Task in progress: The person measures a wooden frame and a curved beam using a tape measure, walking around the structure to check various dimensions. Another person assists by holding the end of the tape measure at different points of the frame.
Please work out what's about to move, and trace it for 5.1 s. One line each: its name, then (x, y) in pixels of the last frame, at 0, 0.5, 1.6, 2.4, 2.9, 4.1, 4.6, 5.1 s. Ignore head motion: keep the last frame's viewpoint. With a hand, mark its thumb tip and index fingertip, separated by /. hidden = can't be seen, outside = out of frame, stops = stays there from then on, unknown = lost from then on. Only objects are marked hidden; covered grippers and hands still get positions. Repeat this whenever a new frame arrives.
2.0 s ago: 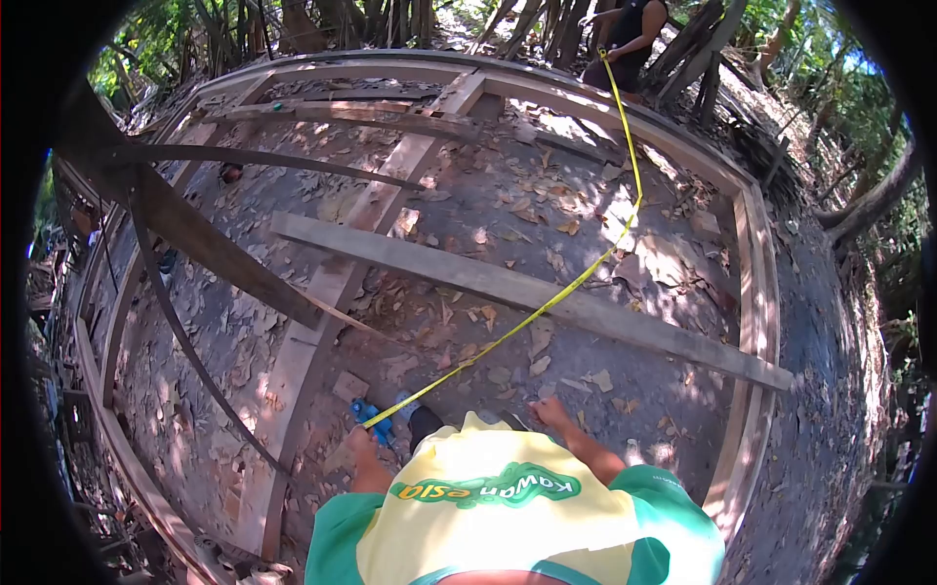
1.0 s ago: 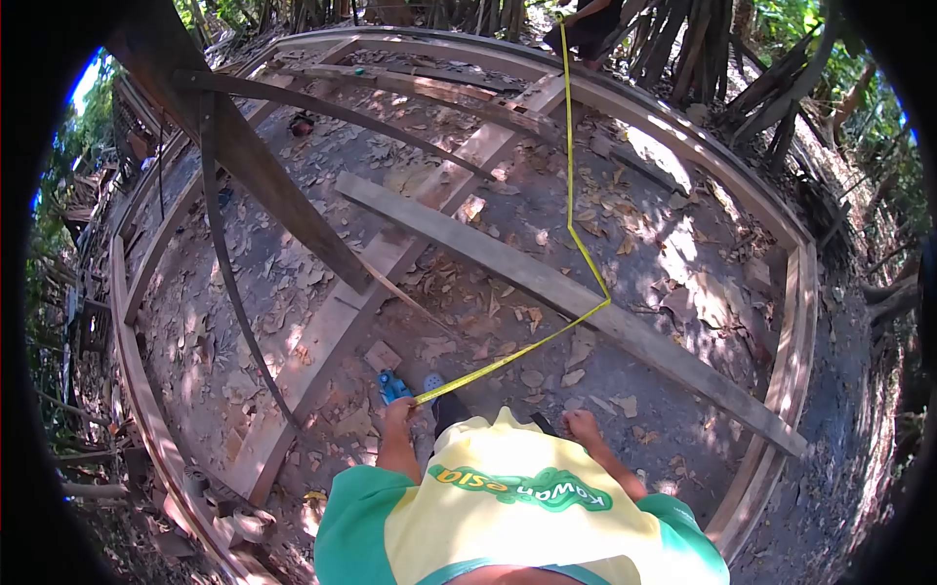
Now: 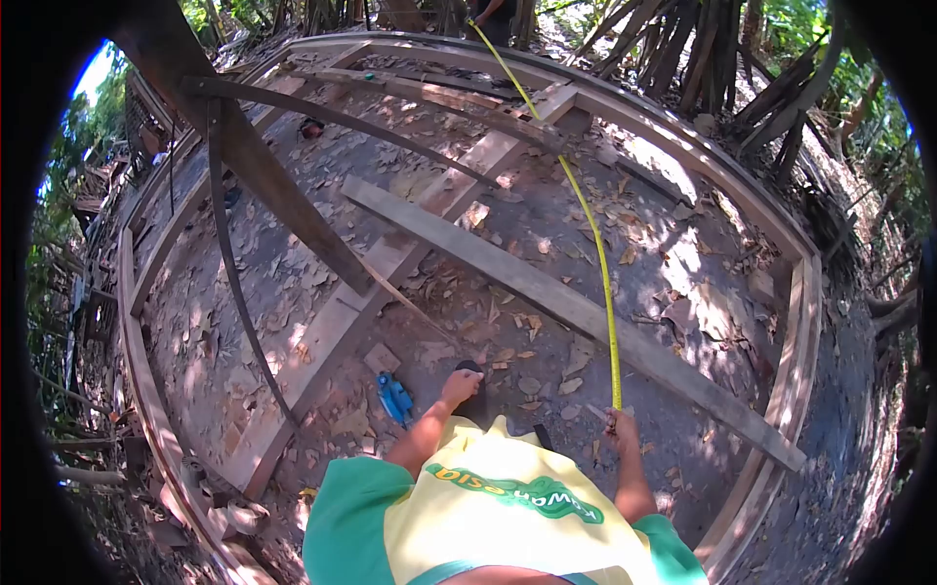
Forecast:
yellow tape measure: (594, 231) (603, 210) (622, 161) (567, 163) stops
left hand: (482, 376)/(482, 381) (478, 398)/(478, 395) (564, 377)/(553, 380) (580, 361)/(573, 369) (546, 384)/(540, 397) (584, 407)/(577, 406) (637, 392)/(628, 398) (640, 399)/(632, 404)
right hand: (614, 409)/(608, 412) (696, 377)/(691, 382) (715, 281)/(715, 285) (660, 356)/(657, 359) (643, 349)/(641, 355) (674, 367)/(676, 381) (712, 392)/(712, 404) (702, 370)/(704, 383)

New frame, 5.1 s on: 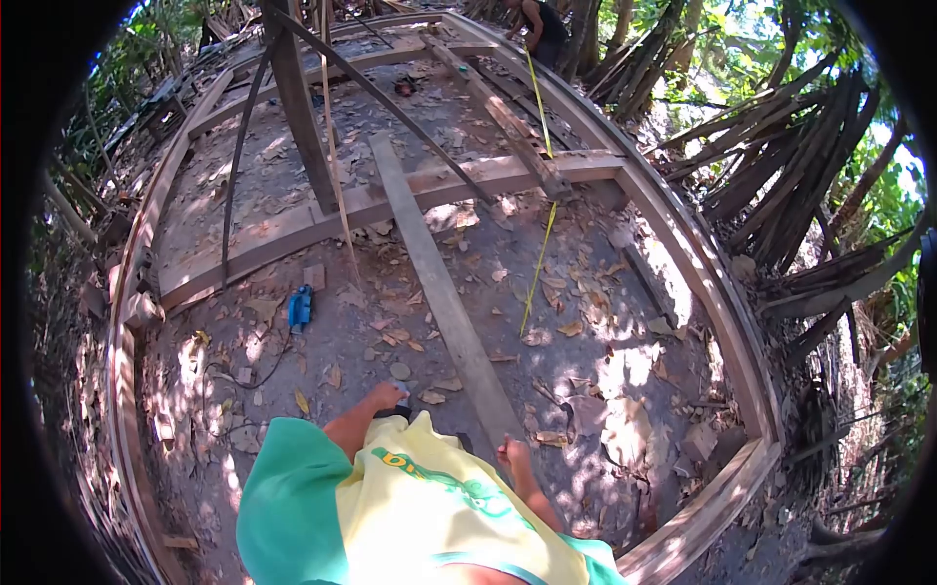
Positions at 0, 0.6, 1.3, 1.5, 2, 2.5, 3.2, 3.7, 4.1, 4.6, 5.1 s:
left hand: (407, 396)/(401, 398) (406, 399)/(400, 397) (387, 389)/(379, 392) (402, 367)/(394, 370) (384, 342)/(381, 348) (379, 364)/(376, 365) (371, 376)/(366, 381) (393, 409)/(388, 412) (416, 438)/(414, 445) (432, 430)/(430, 437) (411, 447)/(412, 455)
right hand: (507, 435)/(500, 448) (511, 450)/(503, 464) (503, 449)/(497, 463) (502, 434)/(494, 447) (476, 371)/(472, 386) (475, 376)/(474, 388) (471, 373)/(472, 386) (491, 407)/(494, 415) (525, 448)/(527, 461) (524, 427)/(527, 436) (526, 429)/(530, 434)

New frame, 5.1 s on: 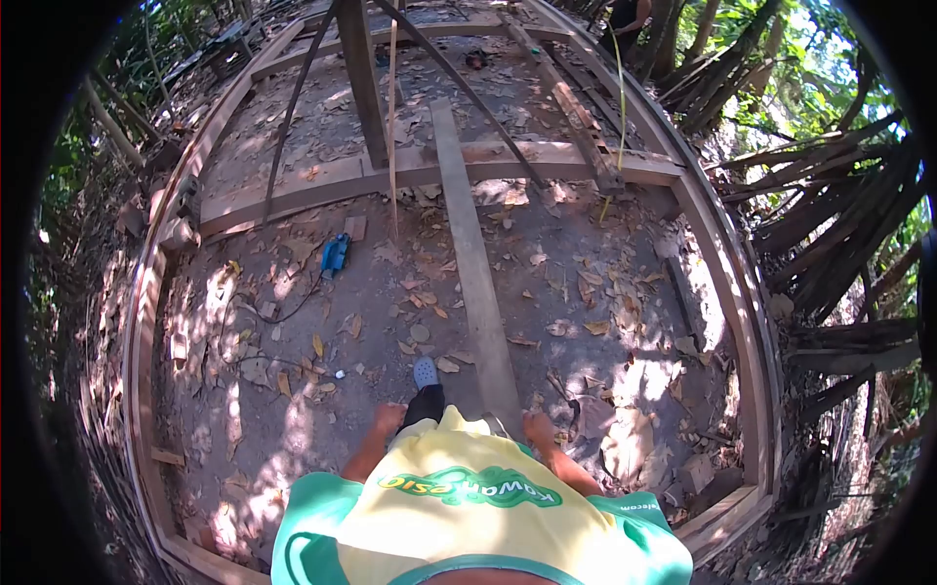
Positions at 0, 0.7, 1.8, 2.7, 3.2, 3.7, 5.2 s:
left hand: (406, 406)/(405, 414) (350, 415)/(352, 422) (380, 404)/(387, 399) (213, 509)/(219, 509) (200, 419)/(206, 421) (165, 306)/(168, 309) (247, 94)/(248, 97)
right hand: (524, 414)/(527, 420) (447, 366)/(464, 377) (202, 356)/(202, 351) (242, 324)/(246, 321) (218, 323)/(225, 323) (213, 248)/(214, 254) (271, 82)/(270, 86)

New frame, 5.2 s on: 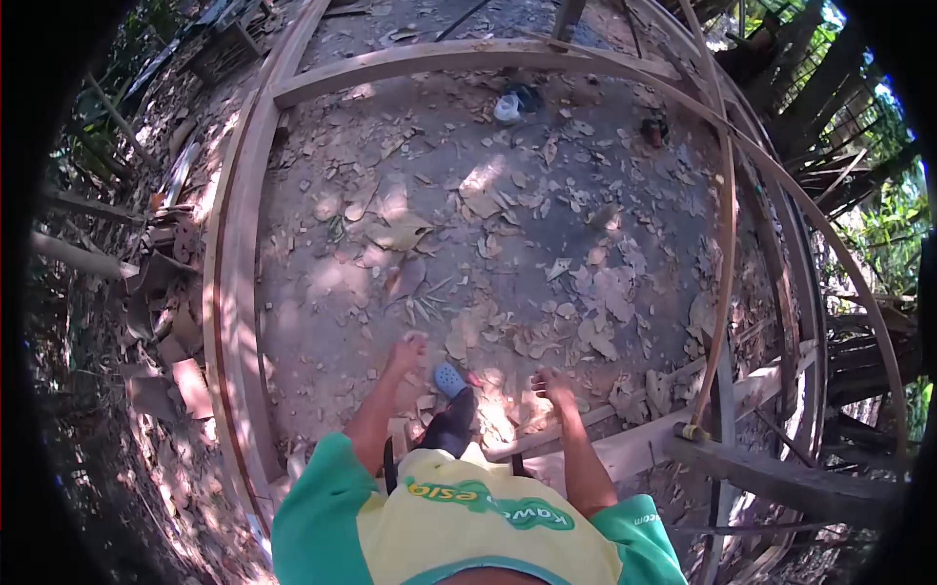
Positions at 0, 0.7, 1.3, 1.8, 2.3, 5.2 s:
left hand: (423, 344)/(426, 348) (352, 284)/(357, 294) (381, 152)/(380, 161) (391, 32)/(392, 38) (457, 57)/(456, 61) outside
right hand: (542, 370)/(537, 376) (555, 196)/(559, 207) (476, 77)/(474, 84) (495, 79)/(492, 83) (502, 79)/(501, 84) outside

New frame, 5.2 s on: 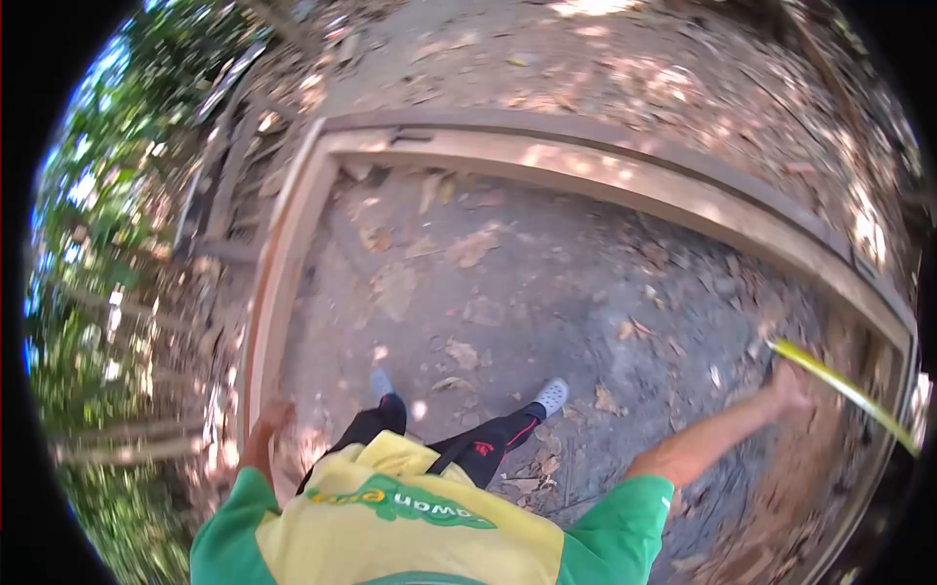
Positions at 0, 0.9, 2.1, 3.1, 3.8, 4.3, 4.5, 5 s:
yellow tape measure: (846, 389) (638, 323) (281, 165) (293, 141) (305, 139) (315, 139) (316, 138) (328, 127)
left hand: (292, 411)/(297, 410) (245, 382)/(252, 388) (198, 259)/(203, 265) (243, 211)/(243, 206) (243, 216)/(243, 215) stops
right hand: (822, 393)/(815, 354) (566, 246)/(570, 255) (269, 182)/(273, 185) (282, 162)/(281, 164) (295, 154)/(294, 157) (297, 155)/(295, 160) (297, 152)/(295, 156) (306, 140)/(305, 144)

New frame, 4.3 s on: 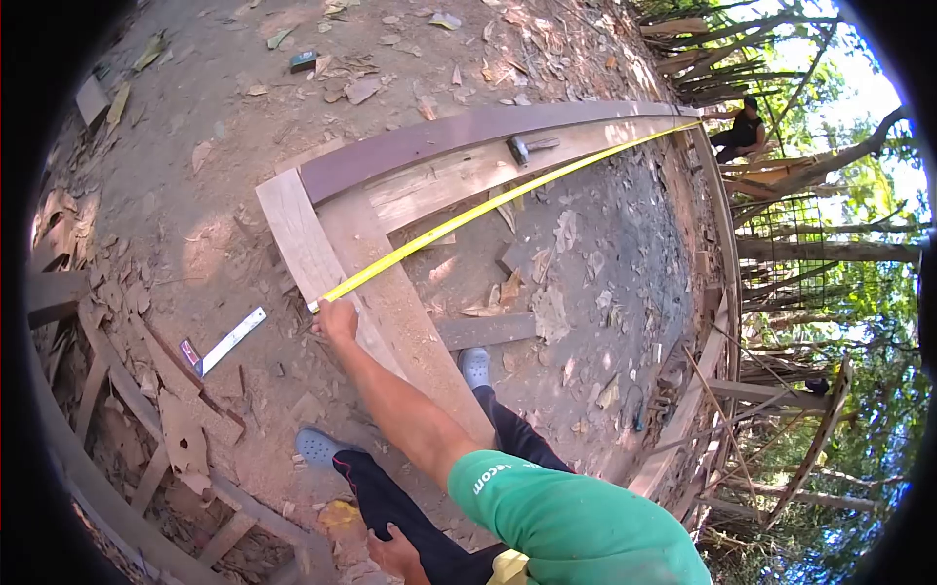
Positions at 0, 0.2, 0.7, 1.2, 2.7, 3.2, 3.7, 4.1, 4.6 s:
yellow tape measure: (505, 197) (503, 194) (487, 163) (487, 161) (486, 162) (485, 164) (520, 194) (695, 312) (709, 454)
left hand: (390, 529)/(370, 534) (392, 528)/(373, 533) (394, 525)/(373, 529) (392, 524)/(371, 529) (392, 522)/(372, 527) (392, 522)/(372, 527) (389, 529)/(369, 533) (343, 578)/(324, 570) (352, 580)/(345, 572)
right hand: (321, 298)/(320, 315) (318, 290)/(315, 305) (298, 246)/(295, 263) (299, 248)/(296, 265) (301, 246)/(296, 262) (299, 246)/(295, 262) (310, 273)/(306, 287) (439, 438)/(429, 438) (589, 569)/(580, 572)

